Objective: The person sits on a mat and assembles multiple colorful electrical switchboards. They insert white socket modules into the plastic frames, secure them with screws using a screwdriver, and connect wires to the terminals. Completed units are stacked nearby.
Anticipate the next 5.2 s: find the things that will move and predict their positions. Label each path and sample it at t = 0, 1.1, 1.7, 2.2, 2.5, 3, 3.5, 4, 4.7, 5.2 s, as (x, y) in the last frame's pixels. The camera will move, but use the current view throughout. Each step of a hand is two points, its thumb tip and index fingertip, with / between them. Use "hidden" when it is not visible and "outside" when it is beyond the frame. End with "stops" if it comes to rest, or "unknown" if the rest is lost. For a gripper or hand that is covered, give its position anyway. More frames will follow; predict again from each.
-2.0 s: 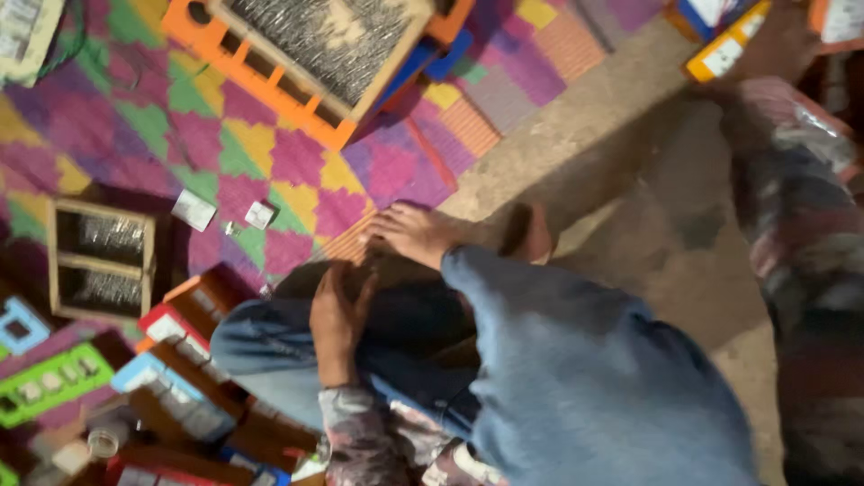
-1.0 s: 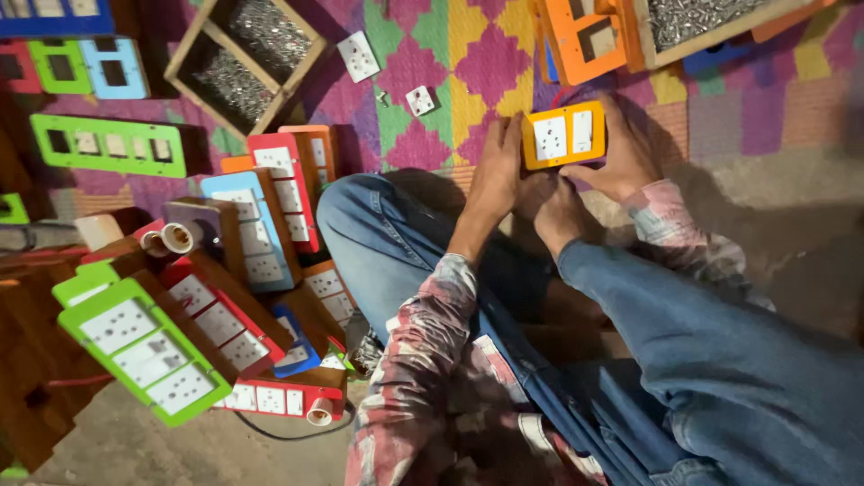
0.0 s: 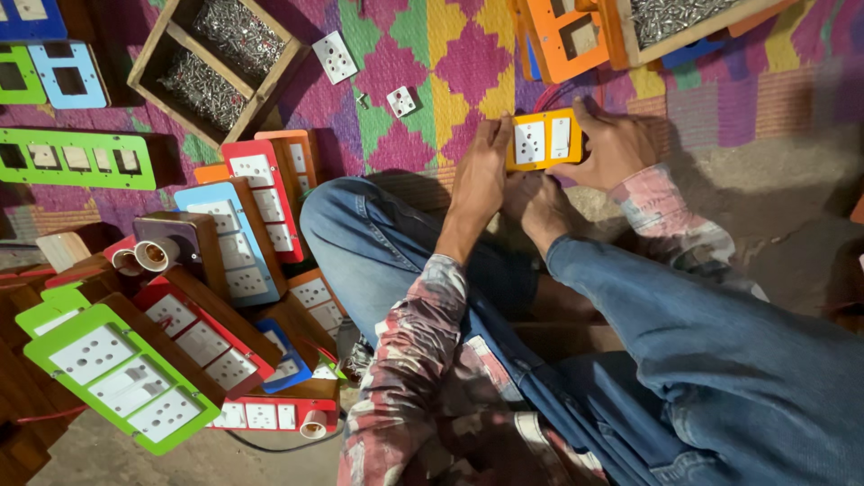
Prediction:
right hand: (551, 170)/(581, 97) (557, 173)/(580, 99) outside outside outside (605, 146)/(602, 136) (564, 120)/(568, 117) (554, 110)/(554, 107) stops

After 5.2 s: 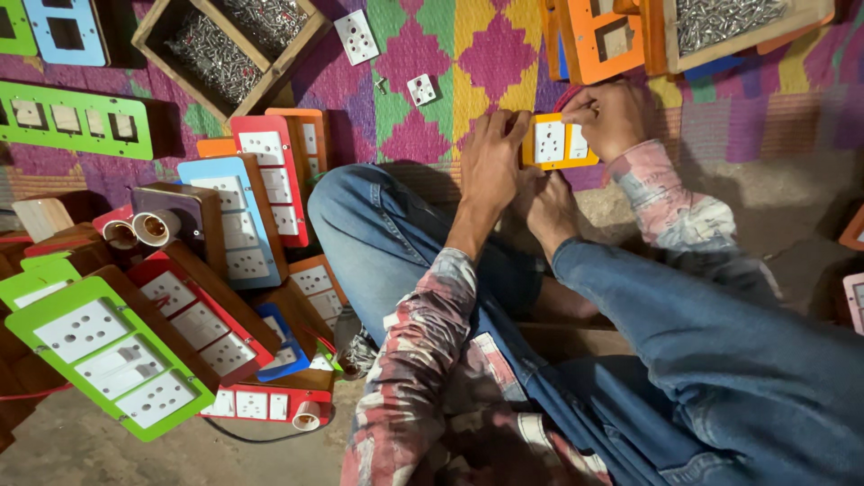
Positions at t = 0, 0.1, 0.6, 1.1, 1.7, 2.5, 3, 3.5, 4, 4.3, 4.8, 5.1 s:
right hand: (573, 114)/(572, 114) (572, 112)/(572, 111) (568, 117)/(570, 112) (573, 110)/(576, 107) (567, 110)/(581, 113) (723, 74)/(742, 80) outside outside (675, 118)/(682, 110) (578, 162)/(574, 153) (564, 160)/(563, 156) (562, 159)/(564, 155)

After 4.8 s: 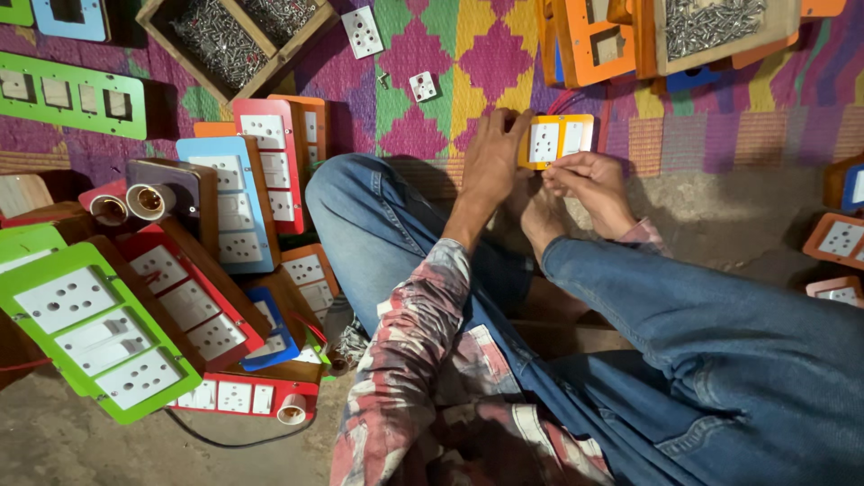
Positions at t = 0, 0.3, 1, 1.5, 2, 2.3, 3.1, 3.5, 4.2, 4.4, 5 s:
small yellow switchboard: (558, 140) (558, 141) (560, 140) (560, 142) (558, 137) (521, 128) outside outside (21, 366) (14, 360) hidden
left hand: (525, 178)/(530, 108) (525, 178)/(531, 108) (527, 180)/(532, 108) (527, 178)/(534, 110) (519, 143)/(525, 101) (491, 152)/(479, 105) outside outside (60, 367)/(65, 387) (42, 370)/(53, 377) (343, 401)/(253, 433)
right hand: (555, 170)/(554, 166) (553, 169)/(554, 166) (554, 168)/(558, 165) (553, 169)/(557, 167) (553, 165)/(560, 159) (557, 198)/(553, 196) (501, 177)/(509, 157) (495, 197)/(504, 174) (480, 212)/(484, 193) (476, 216)/(478, 196) (559, 167)/(559, 150)

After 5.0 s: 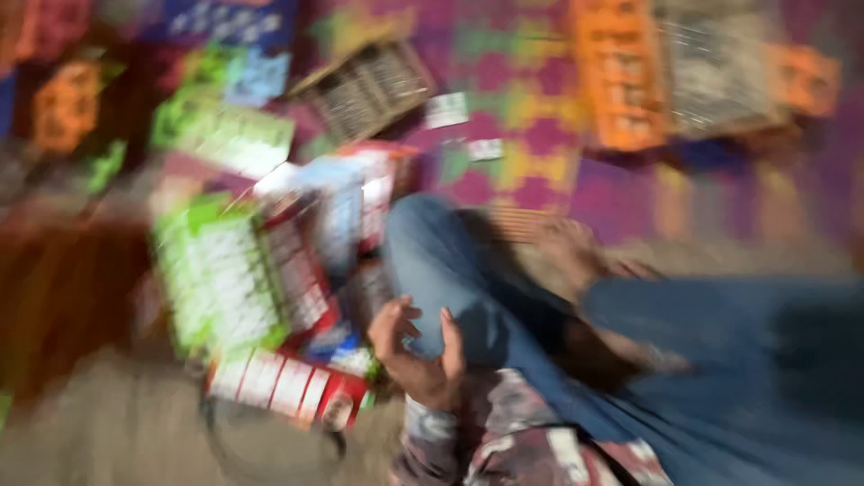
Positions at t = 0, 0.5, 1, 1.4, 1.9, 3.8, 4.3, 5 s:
small orange switchboard: hidden outside outside (849, 288) (594, 201) stops
left hand: (444, 308)/(391, 304) (561, 286)/(542, 253) (586, 274)/(575, 246) (572, 252)/(559, 226) (584, 238)/(573, 177) (573, 226)/(580, 173) (576, 226)/(580, 172) (579, 223)/(572, 176)
right hand: (607, 198)/(607, 185) (681, 239)/(687, 219) (587, 252)/(580, 231) (562, 244)/(553, 223) (604, 220)/(613, 174) unknown

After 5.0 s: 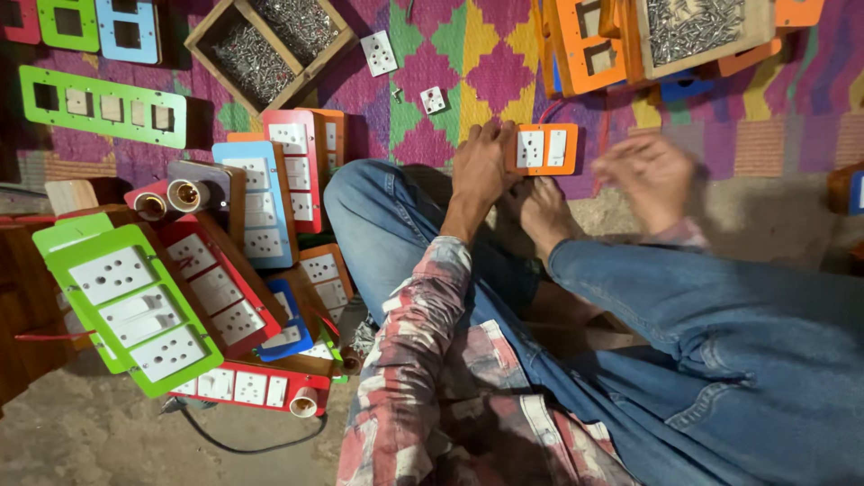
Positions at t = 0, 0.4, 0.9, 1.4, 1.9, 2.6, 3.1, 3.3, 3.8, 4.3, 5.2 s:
right hand: (606, 160)/(614, 148) (550, 174)/(553, 163) (544, 172)/(554, 161) (547, 170)/(561, 158) (548, 168)/(564, 158) (516, 198)/(507, 183) (519, 198)/(512, 184) (519, 198)/(510, 186) (517, 199)/(509, 185) (554, 129)/(552, 124) (546, 124)/(550, 117)

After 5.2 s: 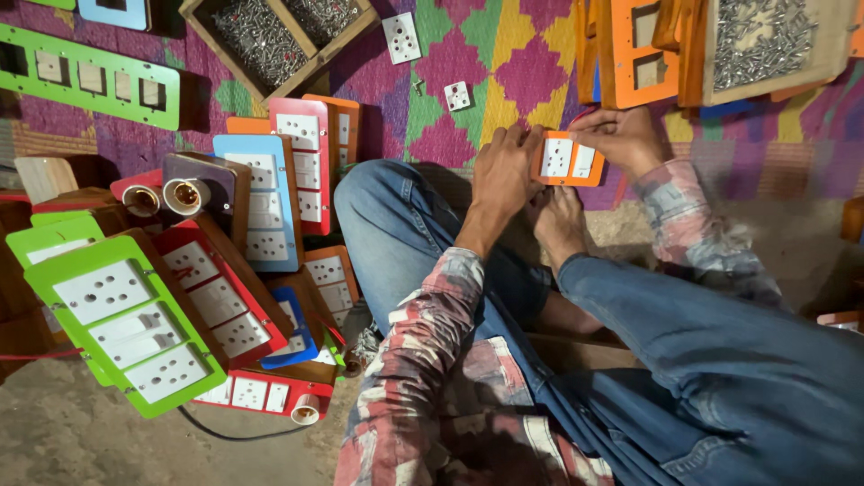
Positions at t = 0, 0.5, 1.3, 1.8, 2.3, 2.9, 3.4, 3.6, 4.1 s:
small orange switchboard: (568, 158) (568, 163) (511, 153) outside (43, 321) (3, 383) stops
left hand: (539, 187)/(539, 125) (537, 185)/(540, 127) (504, 208)/(436, 141) (46, 425)/outside (91, 315)/(78, 330) (73, 374)/(19, 404) (539, 274)/(520, 245) (538, 263)/(521, 230) (534, 245)/(514, 211)
right hand: (574, 136)/(578, 129) (569, 137)/(574, 128) (558, 202)/(564, 198) (558, 191)/(564, 190) (560, 191)/(560, 188) (576, 197)/(577, 197) (660, 190)/(660, 194) (758, 166)/(759, 167) (603, 105)/(610, 72)

